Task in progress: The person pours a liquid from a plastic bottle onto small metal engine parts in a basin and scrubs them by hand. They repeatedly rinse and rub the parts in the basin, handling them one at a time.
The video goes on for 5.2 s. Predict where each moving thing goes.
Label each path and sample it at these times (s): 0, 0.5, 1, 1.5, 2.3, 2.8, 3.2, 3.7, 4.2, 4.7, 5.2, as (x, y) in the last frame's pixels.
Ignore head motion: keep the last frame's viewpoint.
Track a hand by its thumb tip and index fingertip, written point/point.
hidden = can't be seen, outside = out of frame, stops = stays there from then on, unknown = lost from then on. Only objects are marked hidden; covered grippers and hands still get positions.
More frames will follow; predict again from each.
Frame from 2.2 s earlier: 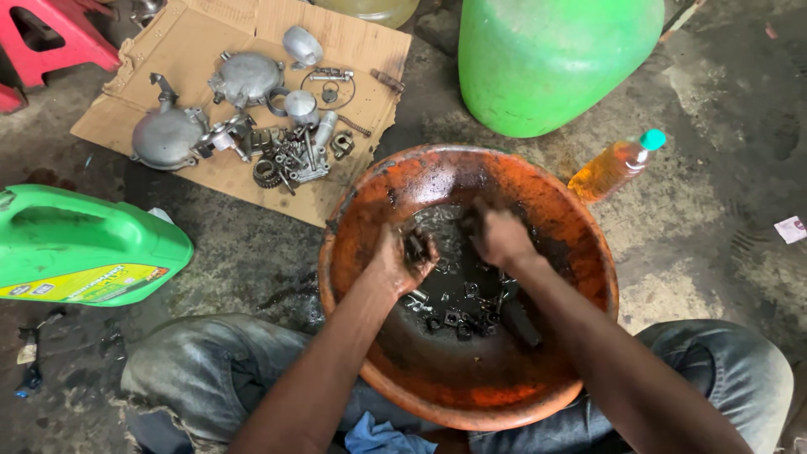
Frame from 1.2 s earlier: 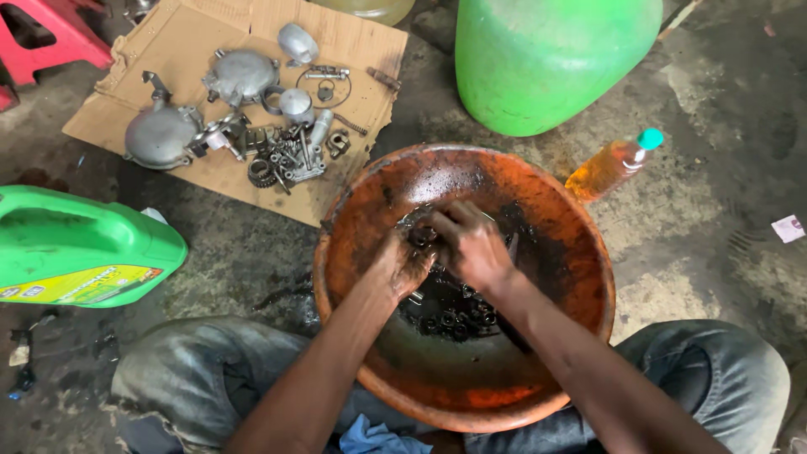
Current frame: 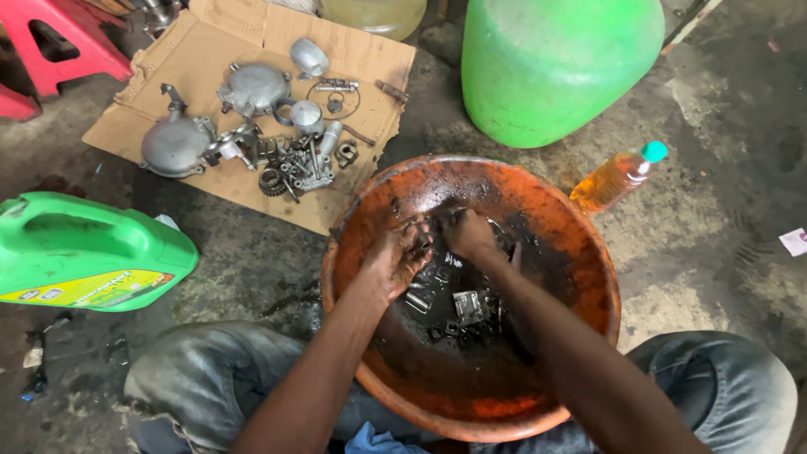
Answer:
handful of small oily metal engine parts: (417, 242) (425, 242) (430, 241) (451, 243) (451, 239) stops
left hand: (412, 228)/(421, 222) (427, 248)/(432, 233) (433, 252)/(435, 232) (449, 242)/(448, 230) (434, 247)/(436, 234) (434, 238)/(440, 227) (438, 238)/(426, 206) (436, 239)/(421, 193) (434, 259)/(447, 182) (429, 243)/(440, 181) (448, 248)/(446, 221)
right hand: (444, 221)/(448, 222) (437, 231)/(424, 217) (473, 205)/(453, 206) (473, 227)/(463, 215) (483, 235)/(470, 212) (471, 237)/(460, 222) (472, 237)/(463, 222) (473, 237)/(460, 232) (472, 243)/(460, 247) (460, 235)/(455, 240) (468, 226)/(463, 229)

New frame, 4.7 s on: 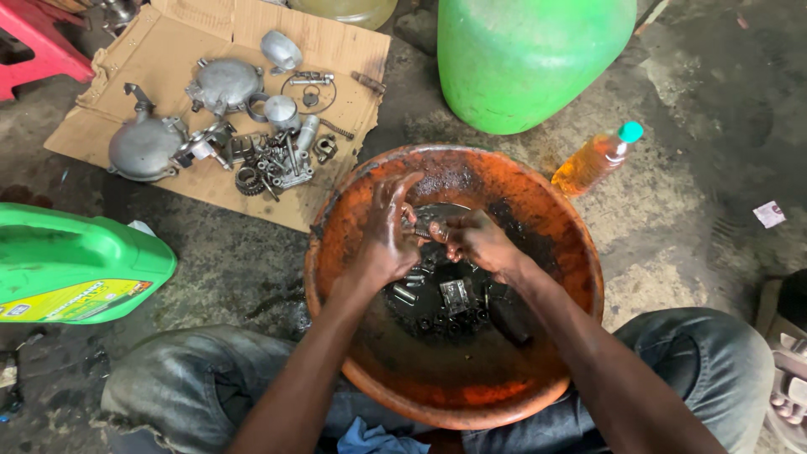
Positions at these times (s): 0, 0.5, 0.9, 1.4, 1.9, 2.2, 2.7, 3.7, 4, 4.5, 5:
clear plastic bottle of amber liquid with teal cap: (595, 160) (595, 160) (595, 160) (595, 160) (595, 160) (595, 160) (595, 160) (527, 161) stops
handful of small oily metal engine parts: (421, 235) (426, 232) (423, 228) (419, 237) (397, 228) (401, 239) (402, 225) (418, 235) (422, 235) (415, 233) (408, 233)
left hand: (408, 239)/(416, 175) (428, 242)/(425, 215) (404, 220)/(408, 215) (419, 251)/(427, 231) (409, 225)/(407, 224) (409, 234)/(411, 219) (416, 233)/(412, 219) (430, 249)/(428, 230) (435, 245)/(432, 227) (416, 226)/(423, 219) (405, 220)/(415, 220)
right hand: (439, 229)/(435, 234) (447, 219)/(442, 222) (454, 190)/(447, 180) (444, 230)/(438, 203) (454, 227)/(450, 212) (509, 198)/(496, 196) (628, 164)/(590, 176) (520, 183)/(518, 152) (526, 182)/(523, 155) (533, 183)/(535, 164) (525, 186)/(525, 161)

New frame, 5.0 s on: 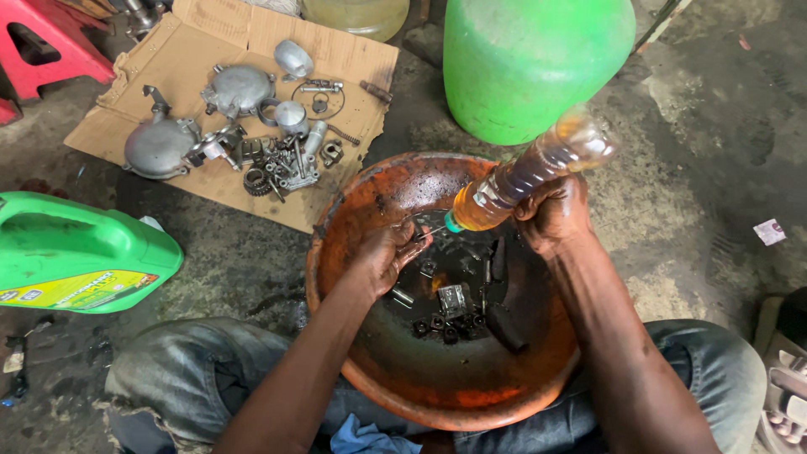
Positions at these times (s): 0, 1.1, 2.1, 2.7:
clear plastic bottle of amber liquid with teal cap: (532, 173) (526, 173) (529, 165) (571, 175)
handful of small oily metal engine parts: (412, 237) (411, 233) (417, 222) (392, 219)
left hand: (410, 224)/(419, 224) (407, 225)/(414, 221) (424, 229)/(423, 215) (400, 223)/(409, 212)
right hand: (527, 194)/(528, 169) (523, 193)/(522, 166) (536, 167)/(529, 151) (595, 156)/(571, 154)

